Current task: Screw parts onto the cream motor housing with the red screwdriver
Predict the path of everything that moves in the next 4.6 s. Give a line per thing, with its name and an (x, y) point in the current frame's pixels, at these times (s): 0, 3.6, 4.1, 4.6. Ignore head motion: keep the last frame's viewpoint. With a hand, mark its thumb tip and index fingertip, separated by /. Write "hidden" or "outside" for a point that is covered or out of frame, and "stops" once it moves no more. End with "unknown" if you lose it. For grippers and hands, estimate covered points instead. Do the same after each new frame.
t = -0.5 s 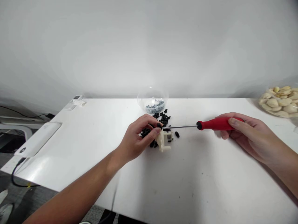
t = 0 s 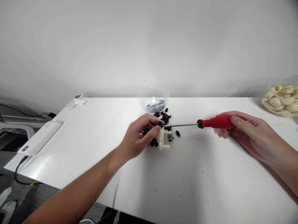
left hand: (158, 127)/(163, 126) (157, 128)/(161, 128) (176, 157)/(169, 125) (172, 151)/(164, 132)

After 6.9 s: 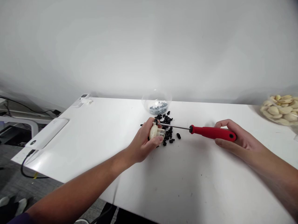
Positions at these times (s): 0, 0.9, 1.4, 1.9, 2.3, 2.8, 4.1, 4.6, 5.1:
left hand: (163, 138)/(160, 131) (161, 140)/(161, 130) (159, 138)/(160, 132) (159, 140)/(160, 128) (157, 136)/(160, 127) (160, 140)/(160, 131) (157, 134)/(159, 130) (156, 137)/(159, 131) (159, 140)/(159, 135)
right hand: (214, 137)/(215, 136) (218, 132)/(212, 133) (215, 139)/(211, 134) (215, 134)/(216, 146) (211, 142)/(209, 135) (216, 136)/(209, 142) (210, 141)/(210, 131) (211, 146)/(209, 137) (212, 138)/(214, 147)

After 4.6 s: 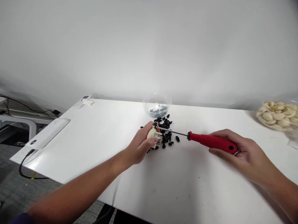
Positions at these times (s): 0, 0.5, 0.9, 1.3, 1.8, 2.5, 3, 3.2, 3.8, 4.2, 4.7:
left hand: (156, 139)/(159, 134) (159, 142)/(159, 137) (160, 144)/(160, 138) (157, 137)/(158, 134) (159, 141)/(159, 137) (159, 146)/(160, 135) (161, 140)/(161, 130) (161, 142)/(161, 126) (160, 144)/(161, 125) (159, 144)/(162, 124) (157, 141)/(161, 130)
right hand: (208, 148)/(207, 140) (209, 141)/(212, 150) (211, 138)/(218, 153) (203, 148)/(206, 139) (206, 147)/(209, 148) (212, 137)/(219, 155) (205, 140)/(205, 134) (206, 141)/(204, 135) (206, 143)/(206, 136) (208, 146)/(209, 137) (205, 150)/(208, 142)

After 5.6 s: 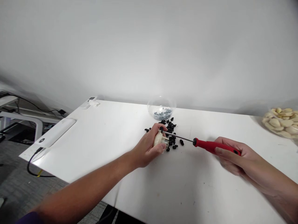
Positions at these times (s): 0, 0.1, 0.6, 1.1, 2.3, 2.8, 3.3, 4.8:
red screwdriver: (203, 144) (203, 144) (202, 143) (203, 143) (205, 146) (204, 147) (204, 147) (207, 149)
left hand: (165, 146)/(167, 133) (165, 146)/(167, 133) (164, 146)/(166, 127) (167, 144)/(165, 131) (165, 145)/(164, 138) (163, 146)/(164, 140) (165, 148)/(164, 140) (163, 154)/(164, 140)
right hand: (213, 146)/(218, 157) (213, 146)/(218, 157) (210, 147)/(210, 149) (209, 150)/(210, 147) (213, 155)/(213, 148) (211, 147)/(211, 155) (216, 143)/(222, 163) (212, 145)/(220, 162)

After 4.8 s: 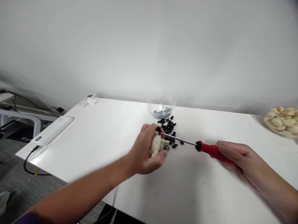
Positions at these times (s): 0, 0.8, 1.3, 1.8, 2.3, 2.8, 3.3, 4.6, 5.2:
red screwdriver: (207, 149) (207, 146) (204, 147) (201, 145) (212, 131) stops
cream motor housing: (159, 144) (158, 140) (158, 140) (158, 139) (152, 134) (159, 142) (170, 154) (172, 150) (172, 151)
left hand: (162, 155)/(162, 139) (165, 145)/(164, 141) (163, 145)/(163, 141) (164, 144)/(164, 139) (161, 140)/(157, 130) (159, 143)/(165, 138) (169, 150)/(180, 137) (180, 161)/(179, 146) (178, 161)/(179, 144)
right hand: (212, 144)/(220, 162) (216, 156)/(216, 146) (211, 149)/(210, 152) (211, 143)/(208, 152) (218, 136)/(218, 133) (216, 139)/(225, 117) (176, 170)/(179, 141) (184, 158)/(183, 145) (182, 156)/(182, 147)

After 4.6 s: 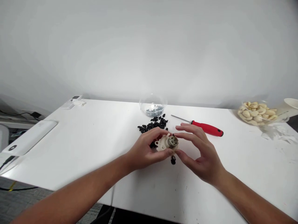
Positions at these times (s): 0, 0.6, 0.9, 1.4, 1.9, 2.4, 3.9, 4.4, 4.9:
cream motor housing: (166, 143) (166, 144) (166, 145) (166, 146) (167, 146) (166, 145) (165, 147) (167, 146) (188, 130)
left hand: (173, 152)/(172, 139) (172, 153)/(172, 138) (174, 156)/(169, 141) (174, 157)/(170, 141) (173, 156)/(170, 139) (172, 154)/(169, 140) (173, 157)/(168, 142) (174, 160)/(171, 139) (166, 143)/(160, 121)
right hand: (177, 149)/(175, 137) (175, 148)/(175, 140) (175, 148)/(179, 146) (174, 150)/(180, 150) (174, 150)/(178, 151) (174, 149)/(179, 151) (174, 150)/(174, 144) (172, 152)/(172, 137) (190, 131)/(194, 128)

